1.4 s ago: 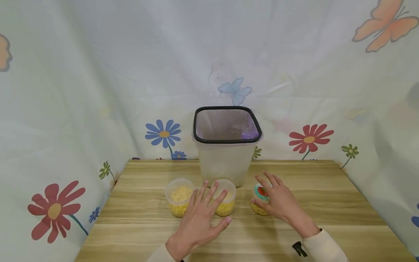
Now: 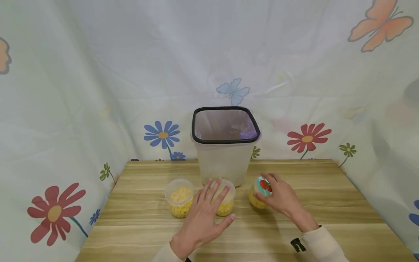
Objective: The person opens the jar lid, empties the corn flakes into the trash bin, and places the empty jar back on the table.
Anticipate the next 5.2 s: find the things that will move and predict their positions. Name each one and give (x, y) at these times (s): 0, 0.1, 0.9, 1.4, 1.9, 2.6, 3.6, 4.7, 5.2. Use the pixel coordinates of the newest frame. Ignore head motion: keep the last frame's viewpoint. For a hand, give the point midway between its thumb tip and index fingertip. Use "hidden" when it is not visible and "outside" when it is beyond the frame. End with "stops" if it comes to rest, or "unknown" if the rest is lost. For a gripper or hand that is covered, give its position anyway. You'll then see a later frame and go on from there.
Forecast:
small clear jar of corn flakes: (259, 196) (258, 194) (252, 186) (245, 182) (234, 184) (224, 189) (219, 192) (219, 197) (220, 198)
round jar lid with strawberry label: (264, 186) (265, 184) (263, 181) (259, 180) (249, 180) (236, 186) (228, 190) (229, 195) (230, 196)
left hand: (234, 198) (234, 197) (233, 193) (232, 191) (232, 189) (230, 187) (228, 188) (227, 191) (229, 193)
right hand: (259, 182) (259, 180) (256, 175) (251, 173) (242, 174) (229, 180) (221, 184) (223, 190) (225, 195)

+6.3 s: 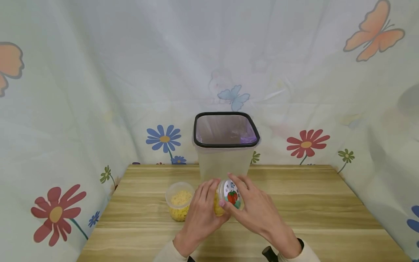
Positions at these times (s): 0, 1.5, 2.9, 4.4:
right hand: (226, 186) (227, 199) (227, 188) (227, 198)

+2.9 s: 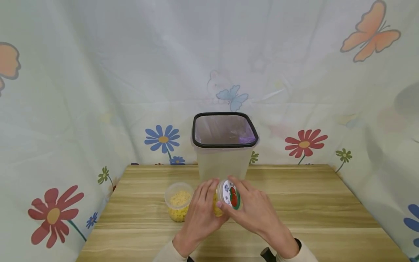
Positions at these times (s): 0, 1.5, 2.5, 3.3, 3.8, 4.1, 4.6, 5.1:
right hand: (226, 188) (226, 198) (228, 187) (227, 199) (227, 196) (231, 184) (228, 187) (227, 193)

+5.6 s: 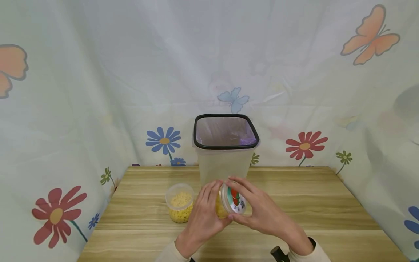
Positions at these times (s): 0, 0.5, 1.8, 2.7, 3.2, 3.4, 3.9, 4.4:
small clear jar of corn flakes: (222, 201) (223, 201) (218, 197) (217, 198) (214, 195) (211, 194) (205, 190) (202, 188)
round jar lid with strawberry label: (235, 199) (237, 200) (266, 197) (269, 206) (270, 210) (270, 211) (271, 212) (274, 214)
left hand: (232, 197) (234, 197) (224, 192) (223, 193) (220, 191) (217, 189) (212, 186) (208, 183)
right hand: (230, 197) (233, 198) (261, 192) (264, 202) (266, 208) (266, 209) (266, 209) (262, 200)

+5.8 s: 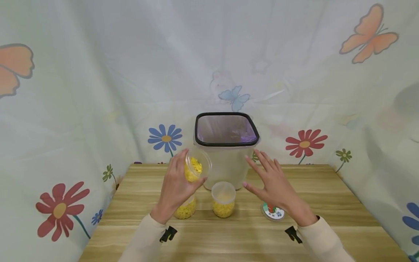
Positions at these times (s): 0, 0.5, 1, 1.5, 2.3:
small clear jar of corn flakes: (196, 166) (194, 156) (196, 144) (197, 133) (196, 126)
left hand: (201, 163) (200, 154) (202, 142) (202, 132) (202, 125)
right hand: (247, 170) (247, 154) (248, 142) (248, 128) (252, 121)

